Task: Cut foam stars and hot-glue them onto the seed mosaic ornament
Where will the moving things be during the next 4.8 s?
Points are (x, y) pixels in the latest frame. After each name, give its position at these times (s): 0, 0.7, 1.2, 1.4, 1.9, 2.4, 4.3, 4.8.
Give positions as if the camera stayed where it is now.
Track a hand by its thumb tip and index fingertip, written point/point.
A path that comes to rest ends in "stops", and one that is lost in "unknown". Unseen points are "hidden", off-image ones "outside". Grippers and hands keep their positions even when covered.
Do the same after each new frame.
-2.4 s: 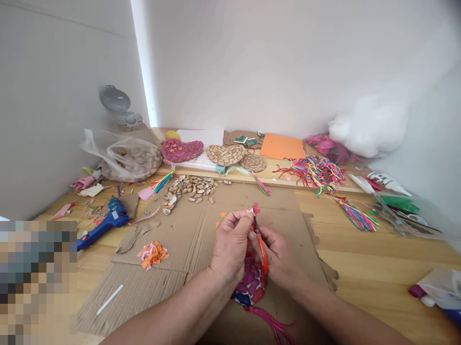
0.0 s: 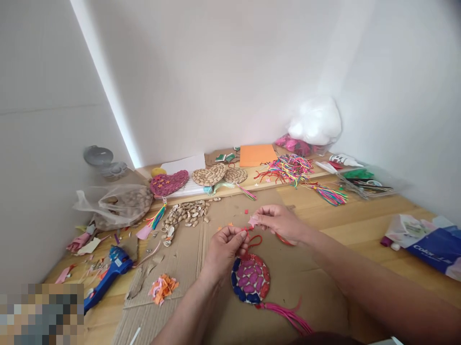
small pale pink foam piece: (254, 220) (259, 175) (255, 180) (255, 180) (255, 180) (255, 180) (255, 180) hidden
small red foam star: (246, 229) (233, 225) (234, 226) (234, 226) (232, 228) (230, 224) (234, 247) (215, 273)
small red foam piece: hidden hidden hidden hidden (239, 231) (240, 213) (250, 228) (250, 228)
left hand: (250, 231)/(244, 236) (233, 224)/(233, 229) (234, 224)/(234, 229) (234, 225)/(234, 229) (235, 225)/(236, 228) (231, 223)/(230, 225) (235, 245)/(232, 246) (224, 273)/(223, 275)
right hand: (251, 219)/(255, 224) (261, 178)/(262, 180) (251, 175)/(252, 175) (252, 175)/(253, 177) (237, 224)/(239, 227) (238, 211)/(241, 212) (263, 268)/(264, 257) unknown

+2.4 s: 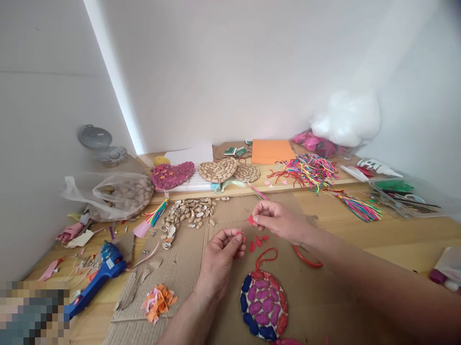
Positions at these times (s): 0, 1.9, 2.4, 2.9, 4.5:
blue hot glue gun: (106, 268) (106, 268) (106, 268) (106, 268) (142, 295)
small cardboard square with glue stains: (124, 246) (124, 246) (124, 246) (124, 246) (129, 272)
small red foam star: (242, 235) (247, 266) (222, 298) (190, 341) hidden
small red foam piece: (252, 220) (264, 239) stops
left hand: (244, 235)/(241, 234) (248, 265)/(243, 263) (234, 300)/(231, 300) outside/(188, 342) outside
right hand: (253, 220)/(255, 221) (283, 299)/(282, 282) unknown

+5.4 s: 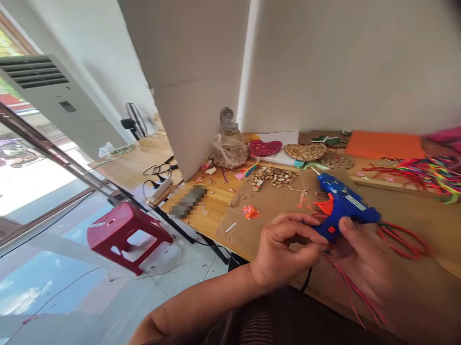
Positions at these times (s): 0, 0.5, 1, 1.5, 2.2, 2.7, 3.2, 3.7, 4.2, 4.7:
blue hot glue gun: (344, 205) outside (403, 217) (431, 211) (368, 211) (424, 212) outside (378, 232) (361, 230) (367, 230)
small cardboard square with glue stains: (311, 187) (438, 189) (372, 202) (392, 192) (308, 179) (224, 186) stops
small red foam star: hidden (329, 273) (305, 231) (351, 218) hidden hidden hidden (310, 216) stops
left hand: (327, 248)/(329, 245) (330, 271)/(323, 267) (308, 229)/(301, 231) (352, 218)/(345, 218) (296, 185)/(293, 186) (217, 186)/(215, 187) (230, 184)/(227, 185) (307, 214)/(309, 215) (305, 215)/(303, 216) (305, 216)/(308, 216)
right hand: (337, 215)/(322, 214) outside (399, 224)/(408, 236) (416, 214)/(417, 225) (373, 215)/(376, 234) unknown

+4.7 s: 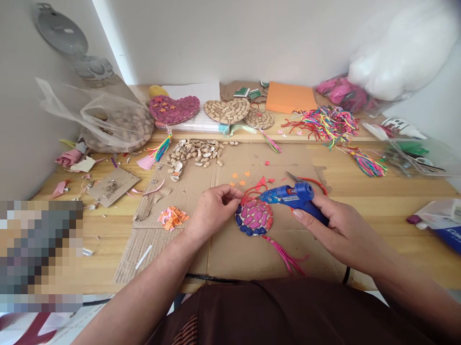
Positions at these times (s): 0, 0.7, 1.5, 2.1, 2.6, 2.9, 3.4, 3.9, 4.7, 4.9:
blue hot glue gun: (294, 197) (292, 202) (287, 201) (286, 200) (284, 199) (297, 192) (286, 200) (284, 199) (283, 200) (286, 196)
right hand: (296, 212)/(309, 218) (293, 218)/(312, 226) (286, 218)/(302, 223) (284, 214)/(302, 222) (282, 214)/(306, 224) (291, 210)/(308, 225) (280, 216)/(306, 226) stops

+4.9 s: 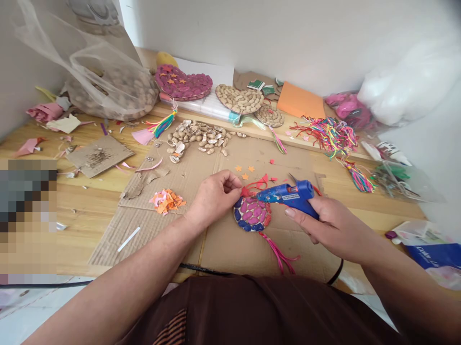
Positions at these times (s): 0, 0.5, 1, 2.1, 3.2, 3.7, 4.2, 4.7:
blue hot glue gun: (293, 196) (312, 179) (324, 174) outside (458, 191) (366, 197) (322, 200) (326, 196)
small red foam star: (245, 192) (244, 191) (244, 191) (259, 237) (195, 224) (227, 218) (244, 203) (244, 183)
left hand: (241, 191)/(240, 190) (243, 191)/(238, 189) (243, 191)/(237, 189) (259, 232)/(249, 229) (189, 225)/(189, 223) (228, 221)/(219, 216) (246, 208)/(240, 201) (246, 186)/(239, 181)
right hand: (286, 212)/(307, 224) (322, 210)/(312, 199) (333, 211)/(326, 201) outside (421, 191)/(428, 206) (357, 210)/(345, 207) (312, 214)/(305, 210) (314, 213)/(308, 210)

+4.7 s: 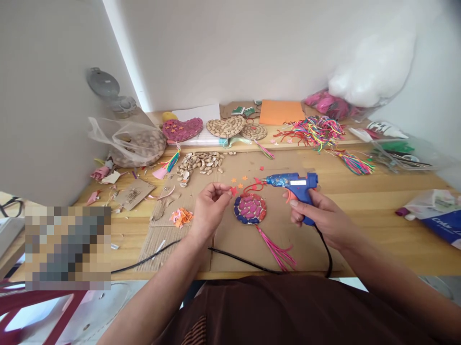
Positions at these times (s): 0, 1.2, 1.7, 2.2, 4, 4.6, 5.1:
blue hot glue gun: (297, 186) (284, 202) (281, 203) (278, 203) hidden (287, 204) (286, 198)
right hand: (289, 202)/(288, 201) (282, 215)/(288, 220) unknown

